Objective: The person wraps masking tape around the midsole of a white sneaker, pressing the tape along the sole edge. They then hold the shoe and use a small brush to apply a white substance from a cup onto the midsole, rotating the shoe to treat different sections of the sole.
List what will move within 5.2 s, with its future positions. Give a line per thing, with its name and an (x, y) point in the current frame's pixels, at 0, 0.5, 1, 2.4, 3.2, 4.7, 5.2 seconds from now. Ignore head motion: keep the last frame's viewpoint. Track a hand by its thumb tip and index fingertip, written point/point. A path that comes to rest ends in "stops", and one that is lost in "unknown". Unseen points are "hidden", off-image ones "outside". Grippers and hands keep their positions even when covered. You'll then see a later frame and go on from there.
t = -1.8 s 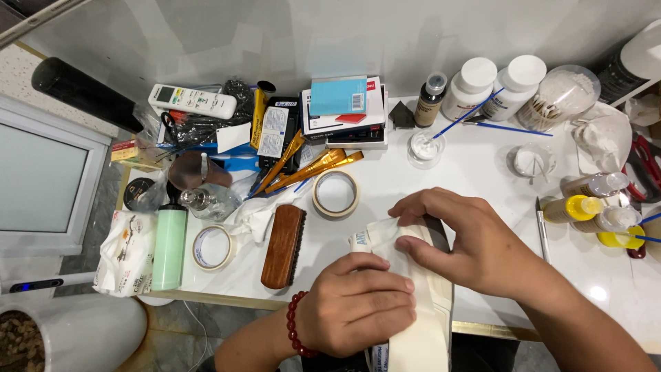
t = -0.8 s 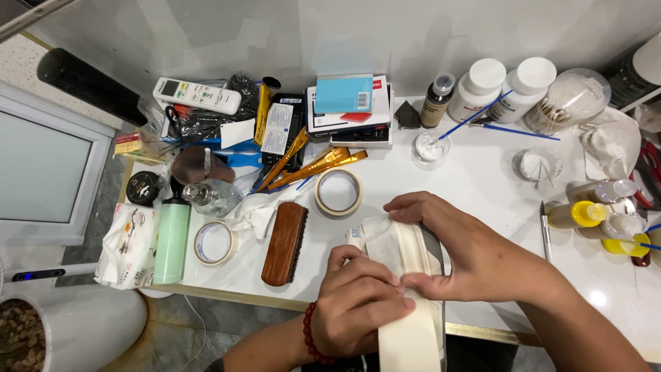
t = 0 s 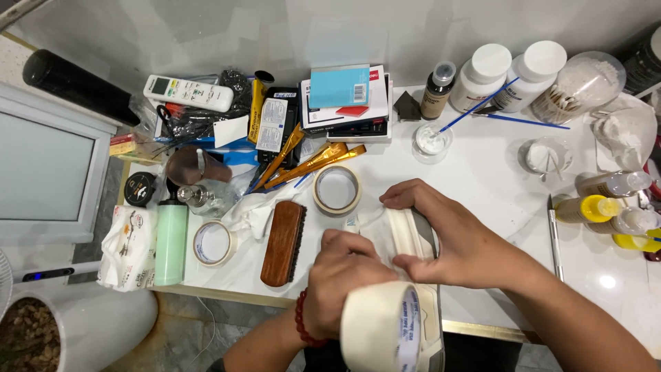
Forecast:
white sneaker with gray sole: (411, 274) (405, 271) (409, 264) (431, 292) (437, 295) (452, 235) (464, 216)
wide masking tape roll: (381, 327) (346, 268) (382, 317) hidden hidden (419, 259) (436, 254)
silver craft knife: (555, 238) (555, 238) (555, 238) (555, 238) (555, 238) (542, 194) (518, 210)
left hand: (398, 295)/(393, 276) (350, 227)/(361, 226) (394, 290)/(391, 271) (430, 371)/(446, 367) (438, 355)/(441, 354) (439, 242)/(429, 217) (444, 240)/(439, 215)
right hand: (402, 264)/(391, 207) (388, 225)/(387, 186) (394, 238)/(390, 188) (450, 330)/(429, 259) (465, 328)/(428, 244) (545, 189)/(526, 195) (495, 211)/(491, 214)

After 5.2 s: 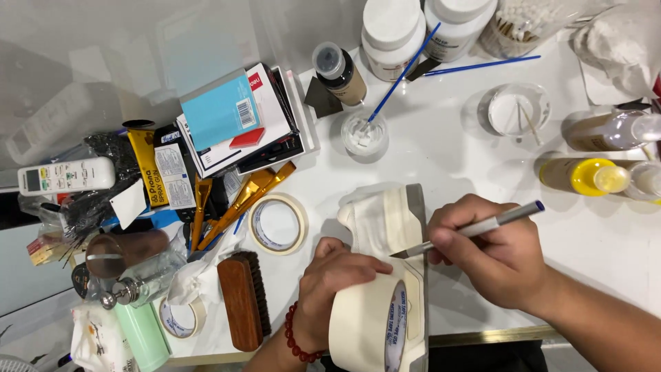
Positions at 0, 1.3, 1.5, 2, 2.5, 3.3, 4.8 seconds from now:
white sneaker with gray sole: (401, 258) (397, 249) (398, 246) (398, 247) (397, 248) (394, 266) (372, 325)
wide masking tape roll: (369, 323) (370, 321) (373, 322) (370, 323) (371, 327) (365, 348) (179, 138)
silver craft knife: (470, 230) (473, 264) (462, 257) (473, 260) (466, 256) (460, 236) (461, 227)
left hand: (383, 291)/(365, 272) (385, 299)/(368, 272) (387, 298)/(370, 272) (385, 301)/(365, 279) (379, 302)/(363, 288) (375, 322)/(368, 317) (290, 235)/(265, 200)
right hand: (442, 237)/(439, 239) (434, 268)/(434, 262) (427, 266)/(427, 262) (435, 262)/(444, 265) (430, 263)/(427, 259) (433, 243)/(429, 250) (433, 242)/(434, 212)

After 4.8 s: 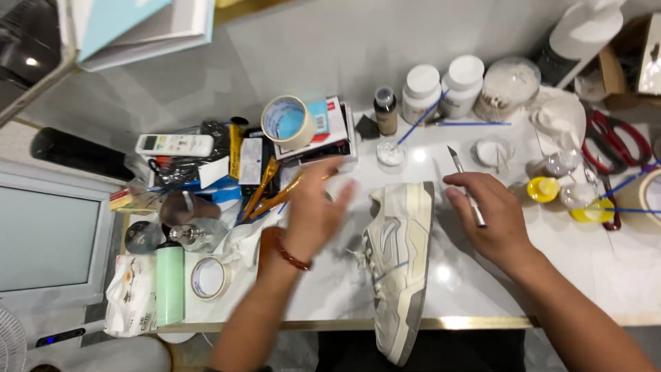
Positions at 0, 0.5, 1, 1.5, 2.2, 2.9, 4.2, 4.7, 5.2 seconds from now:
white sneaker with gray sole: (400, 263) (406, 270) (398, 268) (393, 265) (386, 276) (384, 287) (374, 280) (378, 279) (373, 275)
silver craft knife: (467, 188) (447, 220) (450, 234) (443, 236) (454, 256) (451, 269) (433, 253) (430, 252) (428, 247)
left hand: (353, 185)/(341, 159) (399, 221)/(386, 189) (394, 259)/(380, 217) (383, 265)/(363, 218) (369, 274)/(360, 243) (369, 290)/(355, 266) (355, 276)/(369, 194) (361, 297)/(358, 193) (355, 284)/(367, 190)
right hand: (449, 193)/(450, 179) (423, 236)/(435, 207) (421, 266)/(440, 225) (401, 274)/(430, 227) (406, 298)/(443, 253) (406, 309)/(442, 268) (390, 289)/(422, 250) (392, 284)/(417, 246) (389, 281)/(415, 245)

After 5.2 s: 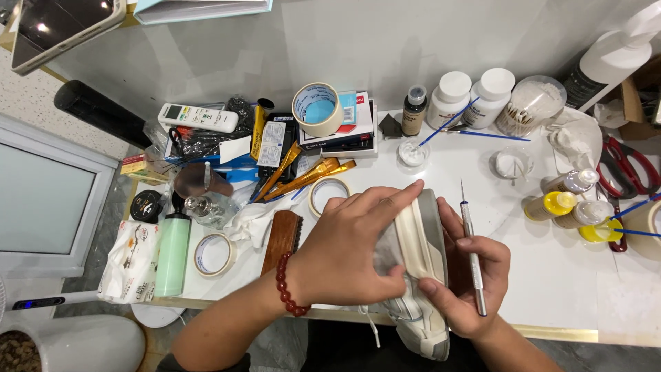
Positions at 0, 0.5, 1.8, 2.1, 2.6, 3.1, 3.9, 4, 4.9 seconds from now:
white sneaker with gray sole: (418, 271) (424, 269) (424, 266) (423, 263) (427, 260) (440, 268) (466, 275) (479, 285) (504, 325)
silver craft knife: (473, 249) (473, 244) (481, 240) (478, 229) (487, 225) (503, 238) (556, 281) (581, 296) outside
left hand: (399, 278)/(423, 185) (407, 279)/(421, 184) (396, 223)/(395, 182) (416, 251)/(392, 183) (423, 264)/(419, 171) (434, 274)/(416, 213) (478, 323)/(439, 249) (490, 332)/(457, 265) outside
right hand: (426, 280)/(461, 246) (431, 273)/(461, 234) (442, 272)/(471, 235) (442, 256)/(469, 221) (451, 254)/(479, 219) (463, 268)/(495, 232) (492, 303)/(545, 267) (506, 312)/(567, 277) outside

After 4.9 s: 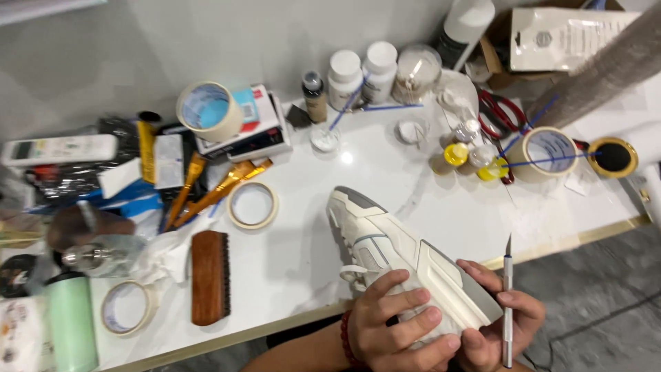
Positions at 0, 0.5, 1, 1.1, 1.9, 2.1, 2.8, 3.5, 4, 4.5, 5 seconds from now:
white sneaker with gray sole: (408, 267) (383, 246) (368, 222) (365, 221) (364, 210) (366, 211) (350, 209) (324, 209) (319, 198) (306, 183) (307, 180)
silver craft knife: (508, 302) (475, 310) (427, 275) (424, 274) (421, 267) (424, 267) (432, 245) (410, 243) (391, 223) (375, 220) (381, 224)
left hand: (448, 356)/(448, 334) (398, 341)/(392, 325) (385, 278)/(351, 231) (379, 274)/(340, 226) (378, 253)/(340, 210) (379, 255)/(341, 210) (386, 287)/(346, 247) (348, 279)/(328, 253) (333, 264)/(319, 242) (309, 229)/(268, 195) (308, 229)/(273, 188)
right hand: (469, 326)/(502, 296) (425, 327)/(468, 305) (394, 300)/(420, 269) (391, 299)/(417, 268) (387, 295)/(414, 261) (389, 294)/(417, 261) (395, 268)/(425, 239) (369, 262)/(405, 236) (353, 244)/(381, 214) (345, 255)/(366, 214) (350, 256)/(374, 219)

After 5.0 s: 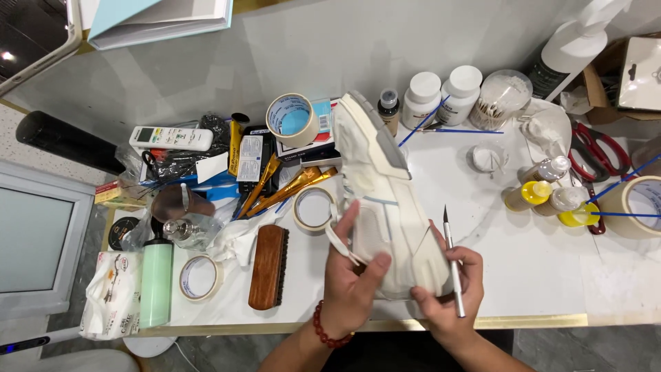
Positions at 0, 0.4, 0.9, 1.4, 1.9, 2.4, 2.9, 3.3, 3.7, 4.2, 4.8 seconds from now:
white sneaker with gray sole: (384, 202) (390, 199) (393, 218) (405, 235) (408, 222) (418, 224) (410, 222) (404, 219) (396, 228) (393, 262) (381, 256)
silver craft knife: (453, 261) (466, 260) (479, 254) (480, 227) (461, 198) (463, 194) (457, 208) (452, 197) (452, 191) (497, 220) (459, 225)
left hand: (380, 251)/(350, 203) (414, 294)/(386, 267) (402, 299)/(353, 251) (371, 257)/(337, 179) (411, 214)/(378, 145) (426, 196)/(415, 135) (409, 212)/(399, 142) (409, 222)/(390, 151) (398, 221)/(382, 151) (381, 215)/(370, 183) (376, 222)/(361, 188)
right hand: (414, 287)/(446, 255) (439, 266)/(454, 237) (418, 284)/(472, 238) (414, 280)/(473, 209) (421, 222)/(452, 168) (437, 193)/(446, 161) (423, 220)/(450, 173) (415, 231)/(448, 180) (417, 241)/(447, 173) (509, 206)/(464, 199) (427, 223)/(433, 223)

